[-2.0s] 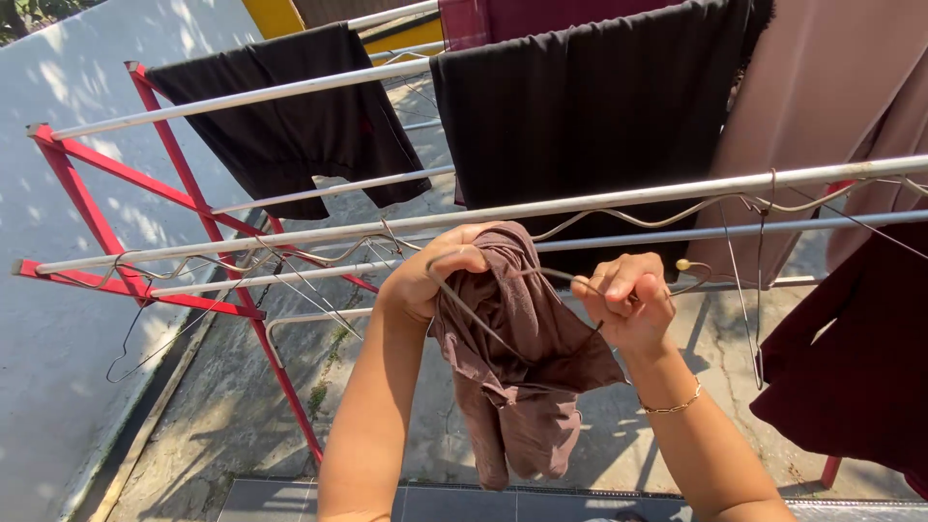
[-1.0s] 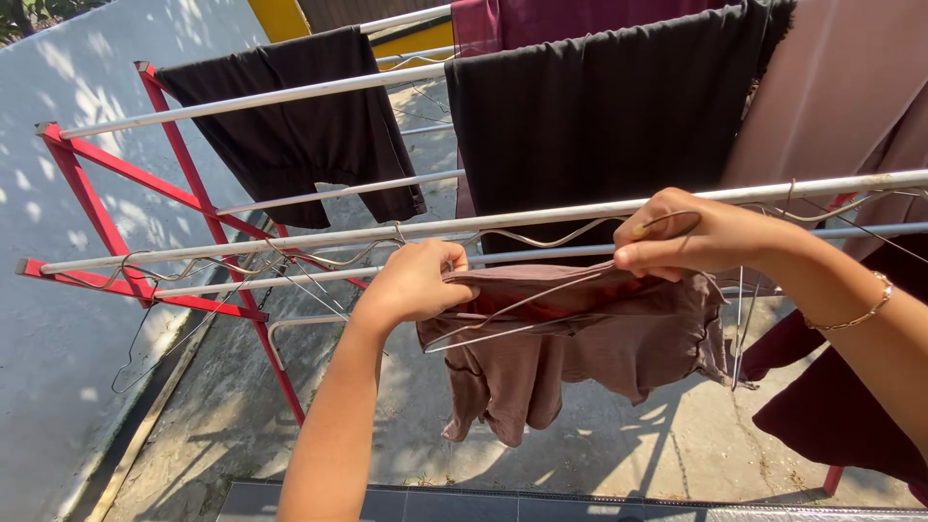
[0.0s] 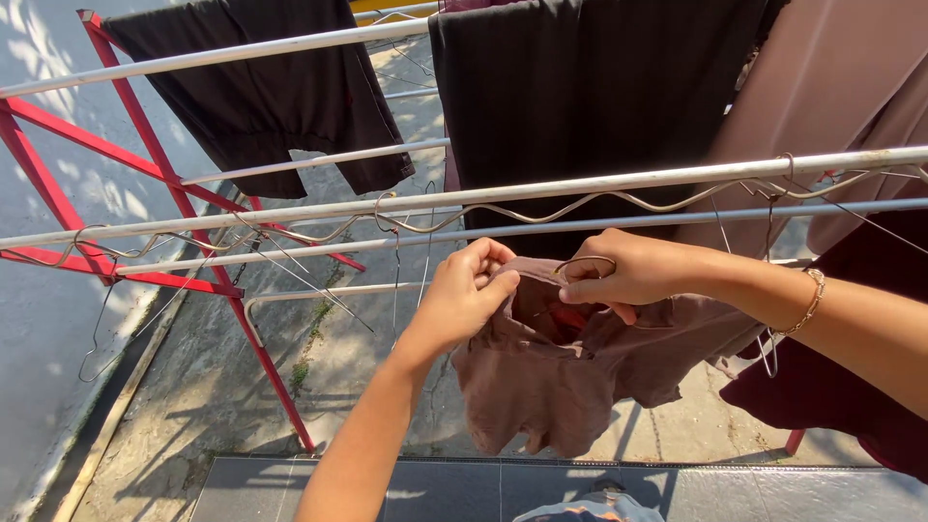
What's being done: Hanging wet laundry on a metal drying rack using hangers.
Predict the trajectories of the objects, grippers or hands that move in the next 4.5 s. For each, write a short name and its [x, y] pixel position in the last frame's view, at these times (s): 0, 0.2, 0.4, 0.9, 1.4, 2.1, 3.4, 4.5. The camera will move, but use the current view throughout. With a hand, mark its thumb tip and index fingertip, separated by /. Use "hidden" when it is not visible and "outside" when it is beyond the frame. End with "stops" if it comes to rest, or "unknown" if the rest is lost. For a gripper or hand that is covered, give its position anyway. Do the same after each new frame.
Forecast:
mauve shirt: [568, 355] [598, 365] [618, 375] [628, 355] [581, 328] [572, 286] hidden hidden
brown wire hanger: [587, 297] [600, 284] [602, 284] [597, 268] [569, 256] [573, 236] hidden hidden
left hand: [519, 284]/[509, 272] [585, 342]/[549, 302] [606, 330]/[594, 301] [630, 422]/[584, 353] [665, 414]/[647, 402] [673, 323]/[688, 348] outside outside
right hand: [561, 294]/[607, 301] [573, 238]/[605, 262] [574, 245]/[589, 273] [585, 249]/[597, 269] [563, 217]/[551, 236] [655, 317]/[647, 264] outside outside

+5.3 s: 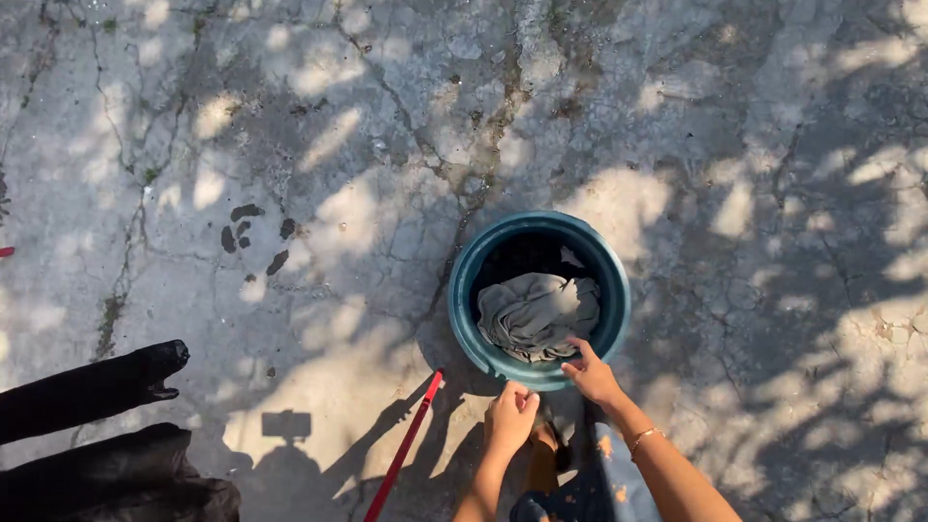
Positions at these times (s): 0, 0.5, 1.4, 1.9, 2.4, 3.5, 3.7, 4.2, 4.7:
grey-green button shirt: [536, 315] [530, 322] [575, 377] [640, 388] outside outside outside outside outside
left hand: [538, 390]/[526, 388] [511, 360]/[505, 363] [536, 448]/[534, 410] outside/[322, 439] unknown
right hand: [561, 365]/[567, 336] [519, 328]/[527, 321] [582, 333]/[561, 333] outside outside unknown

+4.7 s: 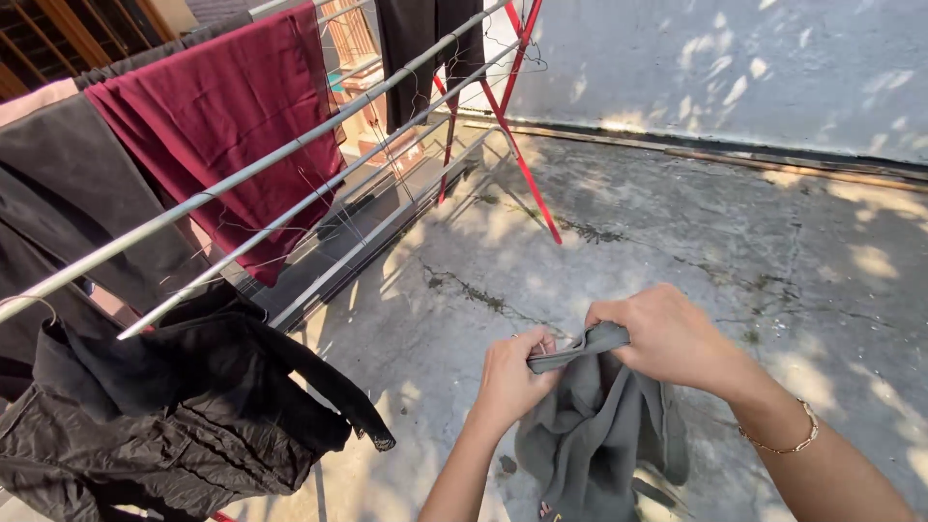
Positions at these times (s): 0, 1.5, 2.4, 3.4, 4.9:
grey-green button shirt: [597, 428] [555, 126] [583, 61] [605, 64] [592, 62]
dark wire hanger: hidden [531, 40] [621, 49] [632, 53] [579, 39]
left hand: [561, 361]/[547, 354] [540, 115]/[542, 116] [558, 45]/[554, 53] [584, 34]/[583, 44] [575, 40]/[569, 45]
right hand: [611, 338]/[598, 326] [529, 42]/[535, 28] [619, 30]/[621, 40] [620, 49]/[627, 58] [582, 30]/[572, 33]

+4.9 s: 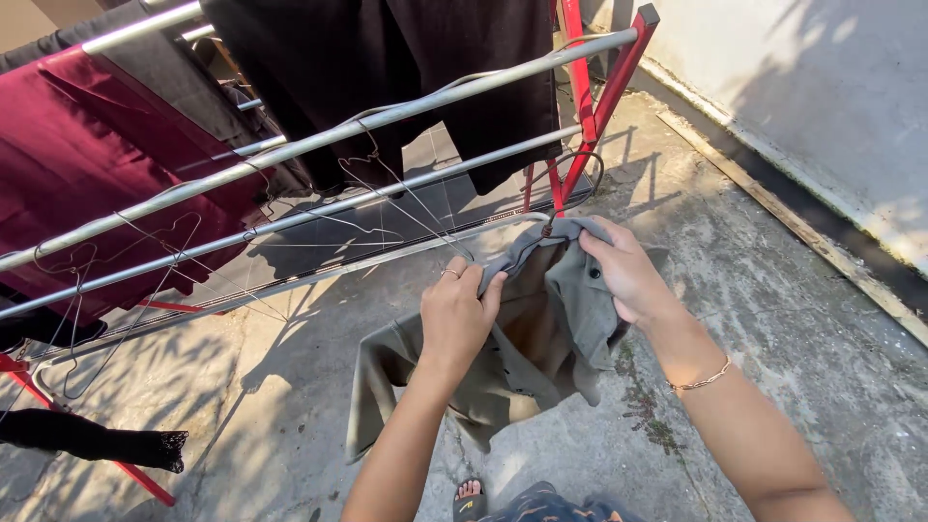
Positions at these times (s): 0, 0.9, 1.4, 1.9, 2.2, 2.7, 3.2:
grey-green button shirt: [515, 341] [707, 310] [559, 206] [541, 208] [568, 234] [562, 231] [554, 220]
dark wire hanger: [544, 261] [655, 231] [531, 139] [535, 163] stops
left hand: [501, 275]/[479, 281] [575, 269]/[558, 262] [527, 197]/[497, 171] [508, 239]/[509, 236] [496, 247]/[498, 233] [523, 277]/[509, 277] [532, 267]/[521, 268]
right hand: [579, 238]/[562, 228] [765, 237]/[736, 203] [589, 141]/[578, 126] [576, 215]/[611, 200] [598, 238]/[607, 236] [585, 276]/[584, 263] [541, 245]/[542, 226]

